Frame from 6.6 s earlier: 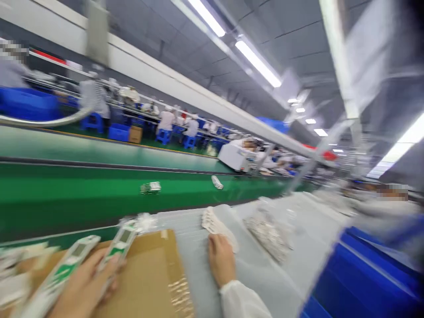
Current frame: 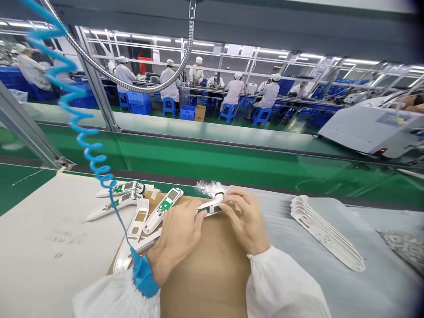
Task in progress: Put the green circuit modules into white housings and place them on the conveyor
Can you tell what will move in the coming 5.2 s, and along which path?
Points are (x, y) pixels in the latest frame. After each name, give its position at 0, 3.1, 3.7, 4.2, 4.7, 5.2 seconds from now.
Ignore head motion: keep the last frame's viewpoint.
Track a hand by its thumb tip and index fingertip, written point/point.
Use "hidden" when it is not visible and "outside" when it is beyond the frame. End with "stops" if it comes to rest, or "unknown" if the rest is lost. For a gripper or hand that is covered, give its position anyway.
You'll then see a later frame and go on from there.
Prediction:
white device body with green circuit board: (209, 206) (217, 214) (214, 212) (203, 210) (197, 198) (233, 211)
white housing cover with window: hidden hidden (308, 222) (267, 206) (221, 204) hidden
left hand: (203, 210)/(207, 205) (213, 209)/(209, 215) (221, 216)/(217, 215) (224, 221)/(215, 209) (207, 200)/(203, 205) unknown
right hand: (223, 201)/(222, 201) (299, 218)/(291, 223) (319, 233)/(313, 229) (261, 200)/(259, 204) (230, 204)/(224, 188) (224, 212)/(219, 197)

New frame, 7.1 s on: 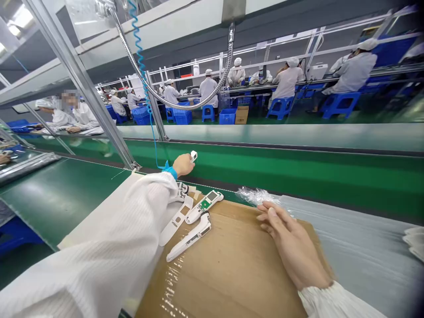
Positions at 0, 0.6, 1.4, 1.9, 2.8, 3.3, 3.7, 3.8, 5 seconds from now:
white device body with green circuit board: (191, 159) (120, 161) stops
white device body with green circuit board: (190, 238) (194, 209) (190, 197) (250, 217) (241, 219) (245, 223) (248, 221) stops
white housing cover with window: (177, 220) (177, 220) (177, 220) (264, 261) (254, 254) (242, 274) (247, 275) stops
left hand: (195, 165)/(194, 163) (190, 214)/(191, 224) (195, 202)/(193, 200) (245, 217)/(249, 217) (237, 218)/(240, 219) (250, 230)/(249, 230) (248, 229)/(246, 224) (247, 228)/(246, 224) (244, 228)/(243, 224)
right hand: (269, 206)/(262, 204) (261, 212)/(257, 210) (250, 222)/(245, 222) outside unknown

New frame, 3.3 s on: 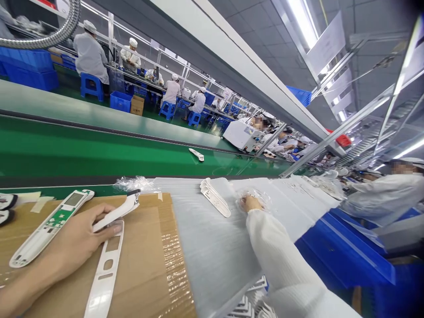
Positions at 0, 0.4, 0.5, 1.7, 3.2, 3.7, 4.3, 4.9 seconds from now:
white device body with green circuit board: (116, 214) (120, 210) (119, 209) (116, 209) (112, 210) (107, 208) (107, 209) (64, 189)
white device body with green circuit board: (197, 155) (197, 155) (197, 155) (197, 155) (197, 155) (155, 151) (166, 171) (168, 202)
white housing cover with window: (106, 268) (114, 264) (114, 264) (114, 264) (114, 264) (114, 264) (114, 264) (104, 244)
small white button piece: hidden hidden hidden (143, 228) (110, 247) (107, 262) (107, 262) (103, 239)
clear bag of small white parts: (253, 201) (249, 204) (242, 204) (242, 204) (242, 204) hidden hidden hidden
left hand: (120, 218)/(121, 218) (119, 218)/(119, 214) (118, 217)/(118, 213) (116, 219)/(115, 216) (115, 219)/(117, 214) (115, 221)/(116, 214) (113, 222)/(117, 215) (104, 195)/(97, 200)
right hand: (240, 196)/(243, 193) (246, 203)/(245, 203) (221, 210)/(221, 206) (146, 229)/(147, 228) (111, 256)/(109, 252) (153, 160)/(159, 153) (170, 178)/(175, 171) (98, 212)/(80, 227)

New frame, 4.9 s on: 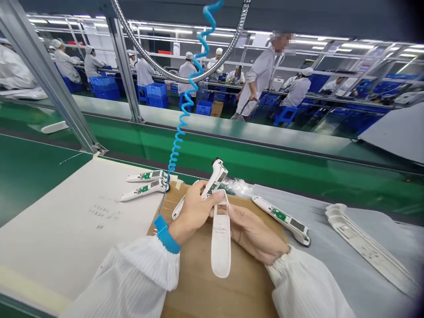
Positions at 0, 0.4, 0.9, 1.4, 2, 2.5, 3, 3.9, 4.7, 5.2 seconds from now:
white device body with green circuit board: (212, 180) (218, 180) (265, 207) (253, 204) (252, 204) (251, 206) (182, 151) (108, 127) stops
white device body with green circuit board: (179, 208) (179, 208) (179, 208) (179, 208) (179, 208) (179, 208) (179, 208) (233, 212) (221, 202) (229, 208)
white housing cover with window: (221, 234) (230, 206) hidden hidden hidden hidden hidden hidden hidden hidden
white housing cover with window: hidden hidden hidden hidden hidden hidden hidden hidden (371, 246) (356, 235)
small white button piece: (221, 230) (229, 207) hidden hidden hidden hidden hidden hidden hidden hidden
left hand: (225, 191)/(216, 193) (214, 178)/(223, 191) (251, 224)/(243, 205) (246, 216)/(234, 196) (249, 216)/(242, 197) (244, 201)/(235, 225) (188, 154)/(185, 153) (251, 213)/(242, 211) (238, 206)/(229, 205) (250, 218)/(240, 213)
right hand: (226, 206)/(210, 212) (243, 195)/(233, 194) (271, 190)/(247, 191) (262, 191)/(244, 196) (259, 193)/(240, 196) (260, 195)/(245, 189) (251, 195)/(242, 191) (239, 200)/(234, 193) (290, 210)/(289, 210) (347, 242)/(372, 246)

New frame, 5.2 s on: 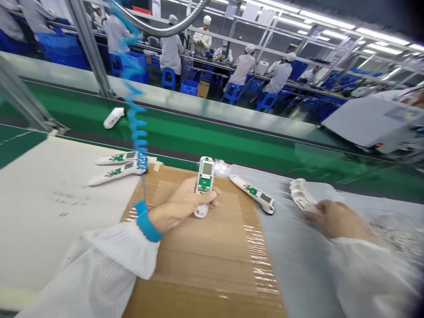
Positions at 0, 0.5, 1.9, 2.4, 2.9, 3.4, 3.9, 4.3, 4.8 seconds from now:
white device body with green circuit board: (205, 185) (199, 185) (207, 173) (228, 193) (204, 181) (186, 163) (148, 115) (136, 109) (136, 109)
white device body with green circuit board: (117, 173) (117, 173) (117, 173) (117, 173) (117, 173) (117, 173) (117, 173) (154, 182) (198, 192)
white housing cover with window: (307, 201) (259, 181) hidden hidden hidden hidden hidden hidden hidden
left hand: (224, 194)/(216, 191) (219, 188)/(215, 192) (209, 179)/(209, 172) (227, 207)/(212, 188) (219, 188)/(215, 173) (193, 167)/(184, 162) (151, 127)/(147, 127) unknown
right hand: (301, 207)/(317, 209) (237, 177)/(238, 176) (215, 174)/(209, 168) (236, 167)/(232, 183) (219, 172)/(207, 174) (219, 168)/(212, 167) (215, 172)/(206, 172) (211, 173)/(205, 174) (212, 176)/(211, 172)

